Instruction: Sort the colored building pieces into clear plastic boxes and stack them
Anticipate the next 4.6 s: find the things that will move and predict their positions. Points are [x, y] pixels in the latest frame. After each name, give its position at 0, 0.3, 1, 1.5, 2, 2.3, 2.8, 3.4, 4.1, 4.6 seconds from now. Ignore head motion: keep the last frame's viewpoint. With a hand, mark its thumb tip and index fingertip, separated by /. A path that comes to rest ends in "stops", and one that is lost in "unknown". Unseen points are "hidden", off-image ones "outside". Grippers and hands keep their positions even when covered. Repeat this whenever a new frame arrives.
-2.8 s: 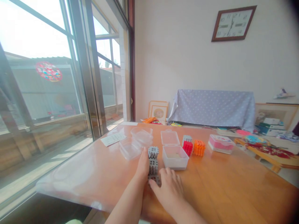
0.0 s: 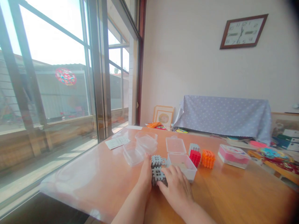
clear plastic box with hinged lid: [181, 163] [181, 163] [182, 165] [187, 164] [189, 166] stops
gray lattice building piece: [158, 175] [158, 172] [179, 193] [179, 193] [178, 193] [179, 193] [188, 158] [180, 162] [179, 163] [181, 166]
right hand: [163, 181]/[162, 174] [161, 178]/[162, 173] [192, 174]/[188, 170] [190, 172]/[186, 165] [180, 196]/[181, 197] [182, 199]/[182, 201] [194, 157]/[190, 155] [184, 161]/[181, 161] [179, 161]/[181, 167] [174, 182]/[172, 186]

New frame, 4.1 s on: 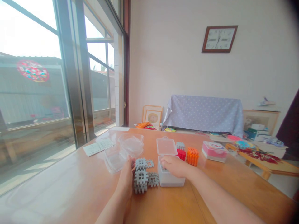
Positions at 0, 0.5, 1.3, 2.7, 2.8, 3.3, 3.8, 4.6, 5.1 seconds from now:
gray lattice building piece: [154, 180] [152, 179] [156, 196] [165, 190] [166, 184] [165, 165] [164, 168] stops
right hand: [164, 163]/[165, 170] [157, 189]/[155, 194] [161, 205]/[154, 194] [174, 200]/[164, 184] [174, 193]/[165, 177] [170, 170]/[166, 161] [164, 163]/[164, 167] [161, 175]/[158, 180] [157, 196]/[156, 193]

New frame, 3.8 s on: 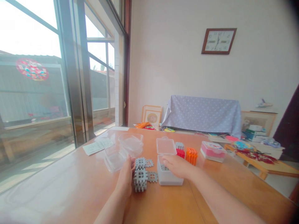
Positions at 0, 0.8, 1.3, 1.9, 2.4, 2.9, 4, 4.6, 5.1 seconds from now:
gray lattice building piece: [152, 177] [152, 177] [153, 180] [157, 201] [163, 176] [174, 161] [163, 166] stops
left hand: [132, 156]/[138, 160] [131, 157]/[138, 160] [130, 156]/[138, 160] [129, 157]/[135, 159] [142, 160]/[141, 152] [174, 164]/[177, 159] [162, 156]/[166, 157] [171, 169]/[173, 170] [171, 162]/[172, 163]
right hand: [164, 162]/[163, 166] [160, 173]/[158, 178] [157, 194]/[155, 191] [159, 207]/[161, 207] [169, 174]/[171, 185] [178, 153]/[173, 162] [180, 163]/[176, 161] stops

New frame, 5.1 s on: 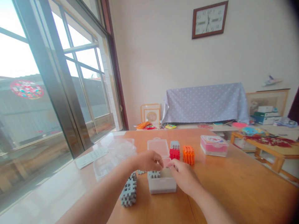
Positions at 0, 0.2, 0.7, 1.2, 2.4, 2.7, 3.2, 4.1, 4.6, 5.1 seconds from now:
gray lattice building piece: [141, 172] [141, 172] [142, 171] hidden [156, 172] [156, 172] [151, 179] stops
stacked gray building pieces: [129, 190] [129, 190] [129, 190] [129, 190] [129, 190] [129, 190] [129, 190] [129, 189] [135, 189] [140, 186]
left hand: [160, 170]/[162, 170] [144, 159]/[145, 161] [148, 174]/[146, 167] [143, 160]/[142, 159] [155, 166]/[161, 165] [158, 176]/[161, 173] [144, 150]/[146, 151] [115, 169]/[126, 167] [124, 167]/[137, 165] [127, 167]/[138, 164]
right hand: [172, 167]/[169, 168] [172, 168]/[169, 169] [171, 169]/[168, 170] [172, 169]/[169, 170] [172, 168]/[168, 169] [172, 168]/[168, 169] [172, 169]/[168, 169] [166, 177]/[163, 179] [167, 176]/[165, 179] [172, 177]/[171, 180]

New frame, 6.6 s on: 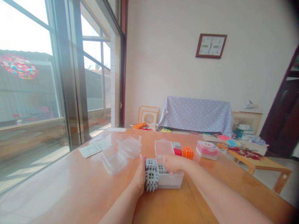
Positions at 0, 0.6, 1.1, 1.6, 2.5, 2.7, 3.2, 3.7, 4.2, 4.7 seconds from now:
gray lattice building piece: [150, 163] [150, 163] [149, 164] [149, 164] [168, 163] [169, 164] [170, 169] hidden hidden hidden
right hand: [163, 167]/[164, 167] [163, 160]/[161, 161] [155, 166]/[147, 156] [153, 167]/[147, 157] [173, 167]/[166, 162] [174, 167]/[167, 163] [176, 167]/[170, 165] [172, 169]/[172, 173] [167, 160]/[165, 159] [152, 169]/[148, 161]

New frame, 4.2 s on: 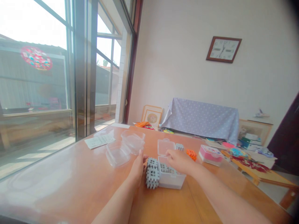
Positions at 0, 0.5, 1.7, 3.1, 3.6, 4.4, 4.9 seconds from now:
gray lattice building piece: [153, 162] [151, 162] [168, 161] [169, 169] hidden hidden hidden
gray lattice building piece: hidden hidden [152, 164] [152, 164] [151, 164] [158, 154] [171, 168]
right hand: [169, 159]/[167, 159] [154, 166]/[151, 158] [172, 164]/[166, 158] [171, 161]/[168, 160] [154, 164]/[151, 157] [158, 159]/[155, 153] [178, 169]/[172, 164]

